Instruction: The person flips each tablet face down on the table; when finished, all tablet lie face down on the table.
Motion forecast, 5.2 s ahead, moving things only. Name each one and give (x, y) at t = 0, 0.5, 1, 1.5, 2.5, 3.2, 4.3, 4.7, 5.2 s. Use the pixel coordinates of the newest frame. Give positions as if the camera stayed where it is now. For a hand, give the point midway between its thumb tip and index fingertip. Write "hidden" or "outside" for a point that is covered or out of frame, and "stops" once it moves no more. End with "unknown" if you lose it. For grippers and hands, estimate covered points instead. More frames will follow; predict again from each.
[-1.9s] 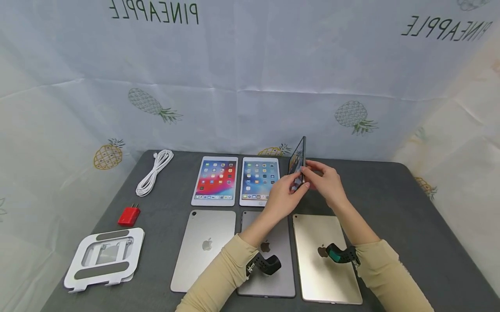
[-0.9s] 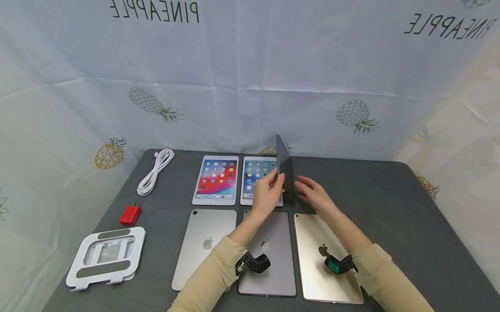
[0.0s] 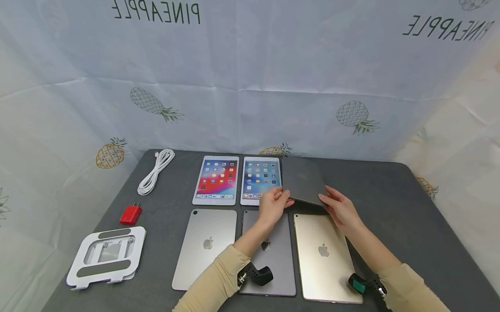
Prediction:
left hand: (287, 190) (296, 201) (296, 205) (295, 203) (300, 206) (292, 200) (248, 193) stops
right hand: (326, 192) (336, 197) (332, 204) (332, 203) (332, 204) (321, 193) (280, 194) (284, 192) (286, 190)

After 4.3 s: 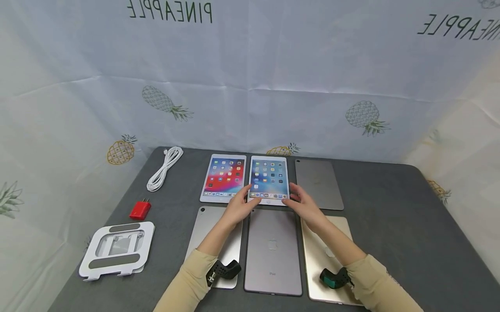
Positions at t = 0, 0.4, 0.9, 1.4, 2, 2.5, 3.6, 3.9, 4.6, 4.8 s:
small gold tablet with blue wallpaper: (269, 180) (269, 180) (269, 180) (271, 179) (278, 175) (275, 173) (262, 171) (259, 170) (266, 176) (270, 177)
left hand: (255, 192) (254, 193) (255, 193) (256, 194) (269, 198) (270, 188) (259, 173) (247, 175) (247, 186) (250, 188)
right hand: (287, 193) (291, 192) (293, 190) (295, 188) (292, 180) (282, 170) (268, 183) (275, 189) (285, 193) (289, 193)

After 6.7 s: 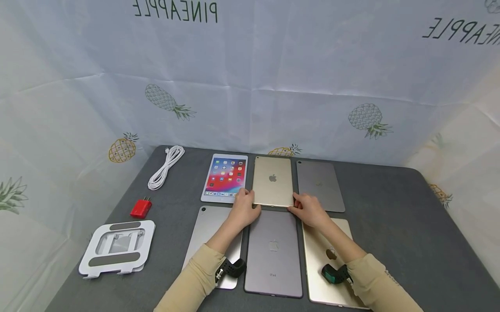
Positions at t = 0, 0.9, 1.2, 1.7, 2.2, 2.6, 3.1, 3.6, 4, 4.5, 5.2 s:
small gold tablet with red wallpaper: (226, 178) (226, 178) (226, 178) (225, 178) (225, 178) (225, 179) (230, 176) (229, 177) (230, 174) (232, 168) (223, 169)
left hand: (256, 202) (224, 182) (211, 186) (206, 189) (207, 188) (205, 189) (216, 192) (241, 193) (240, 189) (228, 176) (208, 176)
right hand: (292, 203) (251, 191) (241, 194) (237, 196) (242, 194) (242, 195) (240, 191) (242, 188) (243, 183) (232, 183) (236, 195)

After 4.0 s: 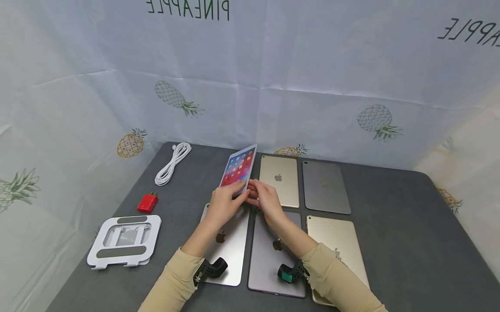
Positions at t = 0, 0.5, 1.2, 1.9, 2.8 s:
left hand: (247, 187) (235, 174) (216, 174) (208, 183) (210, 190)
right hand: (250, 181) (238, 181) (243, 193) (250, 194) (249, 194)

